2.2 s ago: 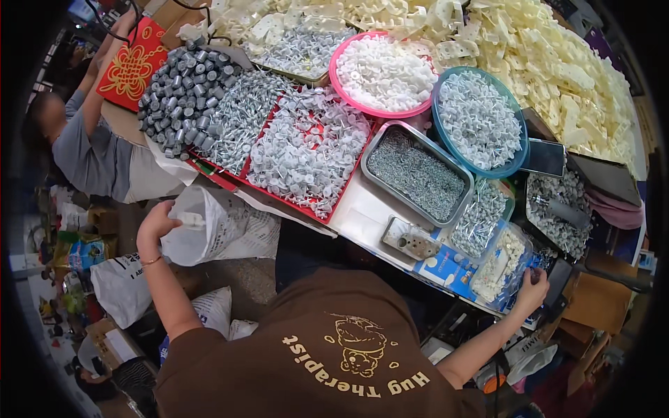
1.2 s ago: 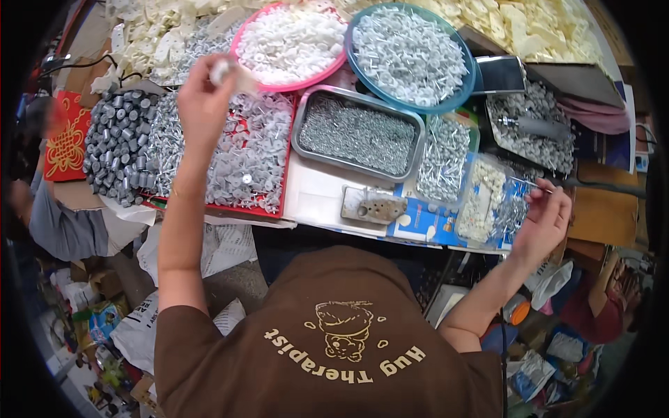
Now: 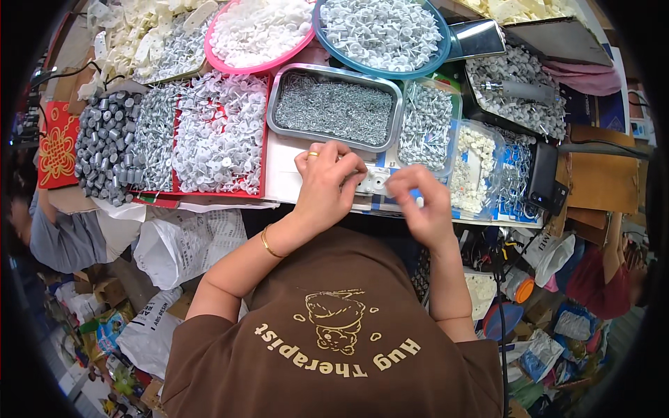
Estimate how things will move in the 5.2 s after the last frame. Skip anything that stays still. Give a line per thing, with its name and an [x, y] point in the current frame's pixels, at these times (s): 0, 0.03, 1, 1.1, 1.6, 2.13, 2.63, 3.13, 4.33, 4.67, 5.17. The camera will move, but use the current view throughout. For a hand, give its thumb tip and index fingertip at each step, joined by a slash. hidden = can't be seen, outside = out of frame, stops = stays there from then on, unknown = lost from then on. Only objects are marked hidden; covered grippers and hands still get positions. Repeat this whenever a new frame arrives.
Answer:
cream plastic gearbox base: [373, 181] [376, 182] [375, 182] [376, 183] [374, 182] [371, 184] [353, 181] stops
thin bent metal rod: hidden hidden [398, 180] [398, 180] [388, 186] [378, 194] [368, 200] stops
small white gear on axle: hidden hidden hidden hidden hidden hidden hidden hidden [403, 99] [394, 125] [356, 137]
left hand: [358, 177]/[358, 174] [357, 177]/[358, 174] [358, 177]/[358, 175] [358, 177]/[358, 175] [358, 177]/[358, 174] [361, 175]/[359, 173] [226, 106]/[219, 107] [300, 140]/[295, 134] [360, 176]/[360, 171] [253, 41]/[241, 40] [332, 137]/[343, 131]
right hand: [394, 189]/[397, 190] [400, 181]/[403, 183] [409, 180]/[409, 182] [409, 180]/[410, 181] [390, 197]/[394, 196] [426, 138]/[434, 136] [414, 157]/[417, 158] [377, 182]/[383, 179] [414, 92]/[418, 89] [402, 128]/[405, 120] [368, 126]/[370, 125]

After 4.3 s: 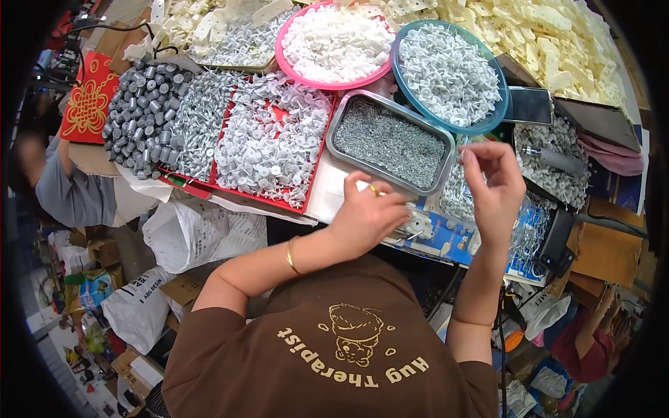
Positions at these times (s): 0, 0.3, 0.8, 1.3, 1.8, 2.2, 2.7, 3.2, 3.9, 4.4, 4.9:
small white gear on axle: [460, 155] [448, 177] [411, 180] [397, 189] hidden hidden hidden hidden hidden hidden hidden
small pale gear with shaft: hidden hidden hidden hidden hidden hidden [280, 52] [398, 183] hidden hidden hidden
left hand: [401, 214]/[403, 209] [324, 53]/[313, 49] [389, 174]/[399, 170] [384, 187]/[387, 182] [402, 218]/[396, 211] [272, 38]/[269, 39] [285, 58]/[278, 54] [391, 187]/[393, 180] [394, 223]/[392, 218] [202, 119]/[198, 113] [204, 115]/[202, 112]
right hand: [472, 151]/[476, 148] [453, 182]/[458, 175] [427, 175]/[428, 173] [430, 165]/[432, 159] [416, 153]/[424, 151] [438, 172]/[439, 166] [460, 188]/[462, 180] [413, 185]/[415, 177] [409, 224]/[407, 208] [448, 194]/[454, 174] [533, 134]/[552, 126]

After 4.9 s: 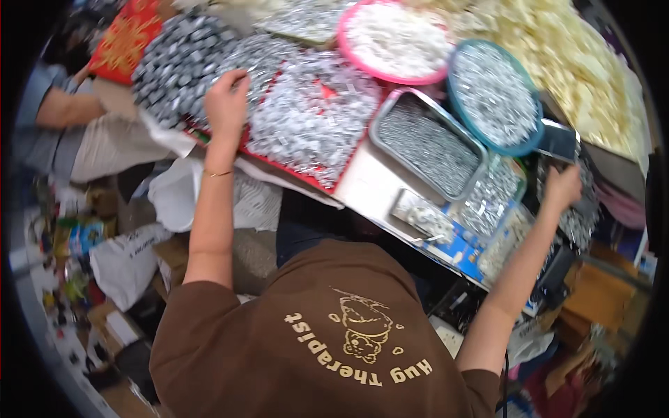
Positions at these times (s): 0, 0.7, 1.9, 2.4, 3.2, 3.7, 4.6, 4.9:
cream perforated gearbox cover: hidden hidden hidden hidden hidden [588, 103] [504, 235] [493, 248]
open white woven sack: [192, 196] [192, 196] [192, 196] [228, 192] [221, 177] [231, 182] stops
left hand: [246, 78]/[244, 74] [299, 93]/[298, 84] [343, 174]/[334, 163] [233, 201]/[226, 196] [255, 194]/[226, 183] [215, 105]/[212, 92] [435, 238]/[445, 222] [429, 239]/[446, 215]
right hand: [553, 168]/[572, 165] [556, 173]/[572, 173] [525, 222]/[524, 218] [428, 225]/[437, 221] [581, 109]/[587, 110] [589, 99]/[591, 95] [512, 227]/[504, 216] [517, 247]/[501, 235]

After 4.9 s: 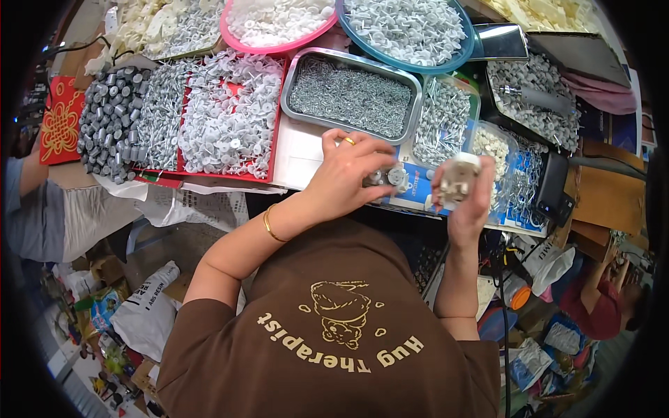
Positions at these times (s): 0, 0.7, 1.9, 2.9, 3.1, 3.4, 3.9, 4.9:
cream plastic gearbox base: [384, 179] [367, 181] [383, 180] stops
cream perforated gearbox cover: [458, 180] [370, 174] [383, 172] stops
left hand: [388, 193]/[396, 161] [350, 188]/[351, 162] [354, 185]/[371, 162] [364, 185]/[363, 160] [367, 188]/[360, 164] [367, 188]/[360, 164] [350, 184]/[363, 160] [353, 183]/[369, 162]
right hand: [486, 170]/[463, 163] [374, 190]/[377, 162] [392, 191]/[397, 162] [366, 206]/[380, 197] [365, 204]/[380, 199] [390, 198]/[401, 197] [417, 179]/[413, 174] [488, 152]/[495, 148]

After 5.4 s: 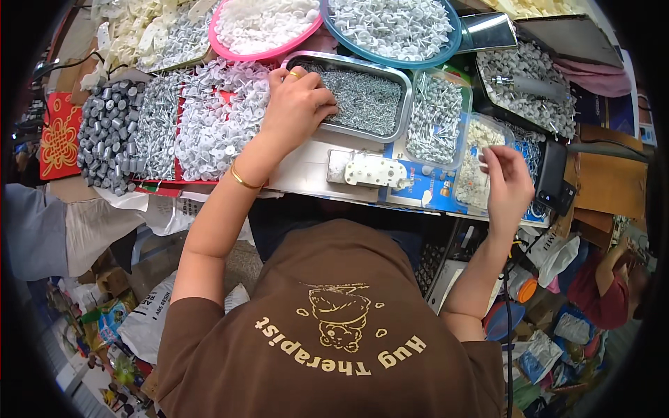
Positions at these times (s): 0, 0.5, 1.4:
right hand: [489, 153]/[491, 148] [409, 195]/[406, 186] [390, 111]/[395, 108]

